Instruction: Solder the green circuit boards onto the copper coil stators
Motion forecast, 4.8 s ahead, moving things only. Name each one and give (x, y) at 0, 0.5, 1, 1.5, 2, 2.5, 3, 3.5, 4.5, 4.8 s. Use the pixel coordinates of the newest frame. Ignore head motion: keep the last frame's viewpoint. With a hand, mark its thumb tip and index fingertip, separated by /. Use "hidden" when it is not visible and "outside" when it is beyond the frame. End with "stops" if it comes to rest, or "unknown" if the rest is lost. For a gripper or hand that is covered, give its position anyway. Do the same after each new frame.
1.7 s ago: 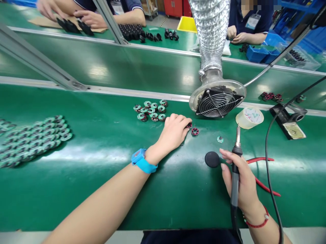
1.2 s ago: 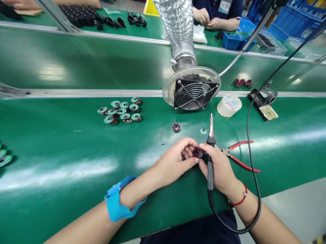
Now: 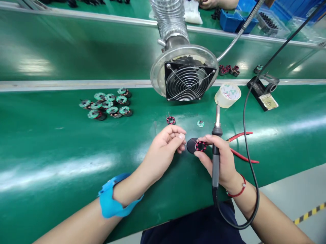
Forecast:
soldering iron: (216, 155) (211, 154) (210, 157) (210, 151) (224, 145) (225, 156) (215, 162) (219, 151) (209, 152) (207, 153)
copper coil stator: (201, 146) (198, 145) (195, 146) (195, 146) (195, 146) (195, 146) (194, 146) (194, 145) (184, 145) (184, 146)
round green circuit board: (201, 123) (201, 123) (201, 123) (201, 123) (202, 132) (204, 143) (197, 150) (202, 143) (196, 147) (196, 147)
left hand: (186, 136)/(185, 136) (193, 141)/(188, 148) (189, 137)/(186, 145) (182, 123)/(181, 129) (200, 124)/(202, 123) (207, 141)/(204, 135) (196, 144)/(196, 139) (193, 148)/(194, 146) (189, 144)/(192, 147) (189, 144)/(191, 147)
right hand: (198, 152)/(204, 137) (196, 150)/(197, 137) (199, 151)/(192, 141) (202, 148)/(196, 134) (214, 139)/(214, 125) (207, 149)/(212, 135) (202, 153)/(197, 142) (204, 149)/(207, 130) (197, 148)/(195, 132) (198, 145)/(193, 133)

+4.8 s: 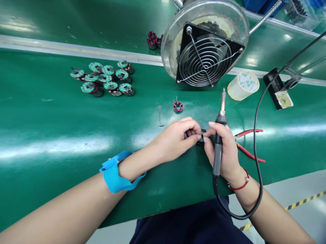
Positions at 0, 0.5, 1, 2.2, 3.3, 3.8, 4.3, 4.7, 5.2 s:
soldering iron: (219, 147) (222, 153) (252, 165) (250, 153) hidden hidden (249, 131) (253, 135) (250, 133)
bunch of copper coil stators: (154, 41) (154, 41) (154, 41) (154, 41) (102, 36) (91, 27) (78, 11) (167, 109) (170, 105)
left hand: (197, 135)/(199, 139) (195, 134)/(195, 138) (191, 134)/(192, 138) (193, 134)/(194, 138) (110, 40)/(109, 36) (96, 28)/(96, 35) (91, 14)/(96, 27) (168, 119)/(169, 113) (79, 13)/(76, 8)
right hand: (207, 137)/(206, 123) (211, 142)/(207, 128) (235, 163)/(227, 145) (231, 146)/(237, 129) unknown

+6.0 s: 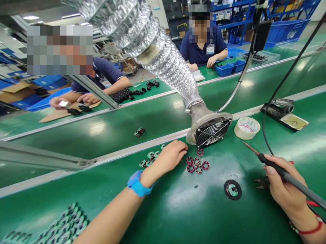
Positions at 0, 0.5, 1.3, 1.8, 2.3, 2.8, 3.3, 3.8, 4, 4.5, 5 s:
soldering iron: (280, 172) (285, 189) (249, 197) (250, 198) (256, 210) (275, 204) (282, 207) (281, 208) (275, 198) (248, 196) (247, 198)
left hand: (183, 150)/(185, 152) (185, 160)/(192, 150) (223, 190)/(226, 195) (225, 192)/(226, 195) (228, 188)/(229, 193) (224, 187)/(226, 193) (223, 187)/(226, 193) (222, 186)/(225, 193) (222, 186)/(225, 193) (222, 189)/(222, 193) (225, 191)/(227, 196)
right hand: (264, 166)/(263, 157) (262, 177)/(259, 167) (237, 192)/(226, 179) (235, 191)/(225, 177) (240, 199)/(228, 187) (251, 196)/(245, 179) (270, 206)/(255, 194) (272, 208)/(257, 192) (260, 196)/(251, 175) (235, 192)/(225, 179) (233, 193)/(224, 178)

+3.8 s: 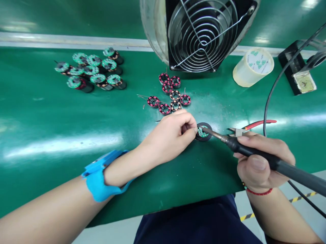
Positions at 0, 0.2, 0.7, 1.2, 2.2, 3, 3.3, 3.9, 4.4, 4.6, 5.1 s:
copper coil stator: hidden hidden hidden (186, 133) hidden hidden hidden (200, 132) (203, 131) (201, 135) (188, 119)
round green circuit board: (203, 131) (203, 131) (203, 132) (202, 131) (203, 131) (203, 131) (203, 131) (212, 131) (212, 135) (208, 140) (190, 115)
left hand: (193, 128)/(194, 135) (193, 128)/(194, 135) (191, 131)/(190, 135) (194, 133)/(194, 138) (193, 130)/(194, 136) (192, 130)/(194, 136) (192, 129)/(194, 136) (203, 133)/(207, 131) (205, 130)/(213, 124) (206, 132)/(215, 127) (186, 119)/(190, 109)
right hand: (250, 157)/(238, 138) (239, 143)/(243, 117) (205, 137)/(199, 121) (203, 136)/(198, 119) (249, 148)/(241, 130) (241, 147)/(241, 122) (203, 138)/(202, 117) (211, 139)/(216, 120) (214, 143)/(216, 130) (209, 145)/(207, 137) (209, 144)/(214, 123)

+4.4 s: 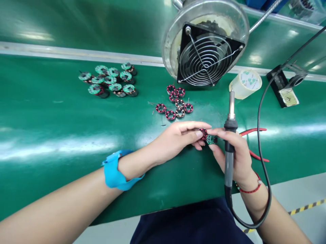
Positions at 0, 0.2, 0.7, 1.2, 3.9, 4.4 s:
soldering iron: (229, 155) (225, 158) (227, 152) (233, 152) (310, 95) (310, 95)
copper coil stator: (203, 135) (201, 139) (191, 124) hidden hidden hidden
round green circuit board: (211, 139) (207, 142) (193, 121) hidden hidden hidden
panel of green circuit boards: hidden hidden hidden hidden (107, 173) (198, 129)
left hand: (205, 134)/(212, 129) (206, 136)/(213, 132) (189, 124)/(193, 116) (116, 90)/(94, 70) (109, 115)/(112, 112) (183, 120)/(182, 139)
right hand: (212, 146)/(215, 133) (208, 148)/(207, 139) (208, 147)/(213, 128) (218, 144)/(225, 126) (224, 133)/(203, 120) (205, 137)/(199, 150)

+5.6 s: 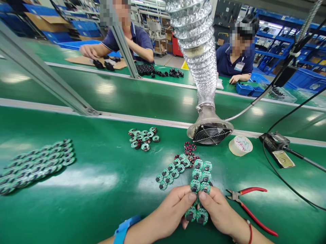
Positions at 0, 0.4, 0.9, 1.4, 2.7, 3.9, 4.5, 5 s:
panel of green circuit boards: (199, 191) (191, 183) (200, 183) (203, 183) (202, 195) (197, 190) (194, 197) (198, 200)
strip of green circuit boards: hidden (209, 195) (206, 177) hidden hidden (215, 189) (207, 194) (203, 195)
left hand: (199, 193)/(198, 210) (195, 183)/(193, 205) (195, 186)/(198, 189) (204, 200)/(200, 205) (203, 196)/(201, 210) (197, 187)/(194, 198) (197, 191)/(194, 198) (201, 209)/(198, 189)
right hand: (198, 195)/(193, 214) (203, 203)/(194, 216) (190, 198)/(195, 203) (215, 169)/(211, 174) (205, 180)/(201, 189) (209, 176)/(206, 181) (203, 180)/(199, 185) (194, 193)/(197, 196)

